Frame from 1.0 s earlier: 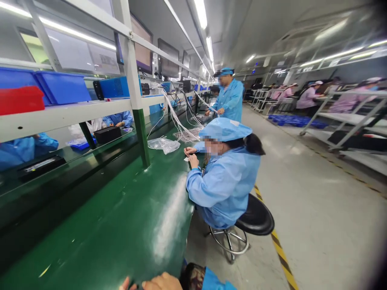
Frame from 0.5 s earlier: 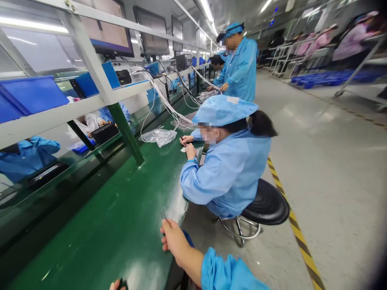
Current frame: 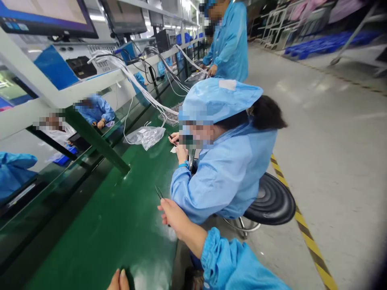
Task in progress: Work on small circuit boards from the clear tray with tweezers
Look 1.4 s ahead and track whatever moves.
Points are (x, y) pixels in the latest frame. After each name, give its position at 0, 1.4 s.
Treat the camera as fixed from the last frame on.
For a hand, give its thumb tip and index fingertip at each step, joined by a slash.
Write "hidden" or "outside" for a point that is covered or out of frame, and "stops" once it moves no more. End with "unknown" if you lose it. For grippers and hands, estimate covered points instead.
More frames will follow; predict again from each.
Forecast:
black tweezers: (160, 195) (158, 206)
left hand: (129, 256)/(127, 256) (185, 145)/(184, 144)
right hand: (162, 202)/(157, 204) (164, 207)/(159, 215)

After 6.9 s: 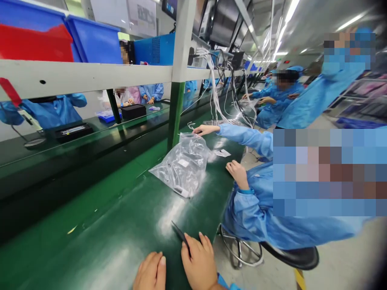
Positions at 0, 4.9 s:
black tweezers: (181, 235) (192, 248)
right hand: (186, 245)/(183, 236) (196, 257)/(193, 246)

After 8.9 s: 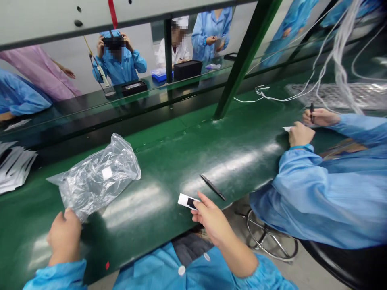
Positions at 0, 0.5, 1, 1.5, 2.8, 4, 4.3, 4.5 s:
black tweezers: (213, 187) (213, 187) (211, 185) (206, 196) (205, 203) (214, 213) (200, 210) (197, 211)
small white sheet with black stickers: (189, 202) (180, 197) (182, 202) (180, 203) (183, 203) (180, 203) (180, 209) (180, 208)
right hand: (195, 201)/(196, 193) (188, 197)/(186, 191) (213, 190)/(215, 187) (204, 201)/(204, 198) (200, 201)/(198, 200) (198, 207)/(196, 207) (188, 205)/(186, 205) (187, 206)/(184, 206)

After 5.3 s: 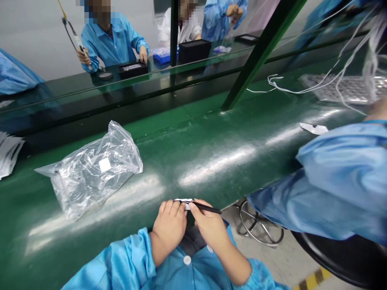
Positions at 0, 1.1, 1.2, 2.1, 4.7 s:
small white sheet with black stickers: (184, 204) (184, 203) (184, 203) (184, 203) (192, 201)
left hand: (184, 212)/(185, 205) (183, 212)/(184, 204) (183, 212)/(184, 204) (183, 212)/(184, 204) (203, 147)/(193, 142)

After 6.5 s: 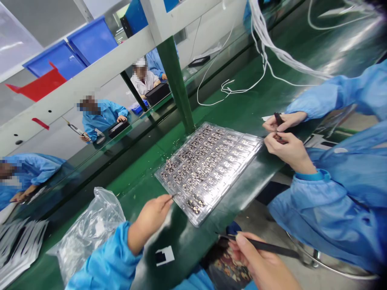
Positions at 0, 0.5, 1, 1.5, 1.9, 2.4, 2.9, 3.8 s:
black tweezers: (261, 245) (226, 268) (204, 277) (202, 275) (193, 270) (193, 271) (208, 271) (185, 273)
small circuit board with thin wire: (175, 196) (168, 243) (165, 260) (166, 260) (164, 268) (165, 274) (174, 261) (159, 281)
left hand: (171, 201)/(173, 198) (161, 266)/(166, 243) (154, 268)/(164, 248) (157, 261)/(164, 249) (154, 270)/(165, 254) (154, 275)/(166, 260) (103, 264)/(98, 247) (150, 270)/(158, 273)
right hand: (246, 199)/(242, 207) (202, 258)/(204, 254) (180, 266)/(189, 261) (179, 264)/(191, 258) (175, 262)/(182, 259) (174, 263)/(181, 257) (184, 261)/(191, 250) (172, 265)/(180, 265)

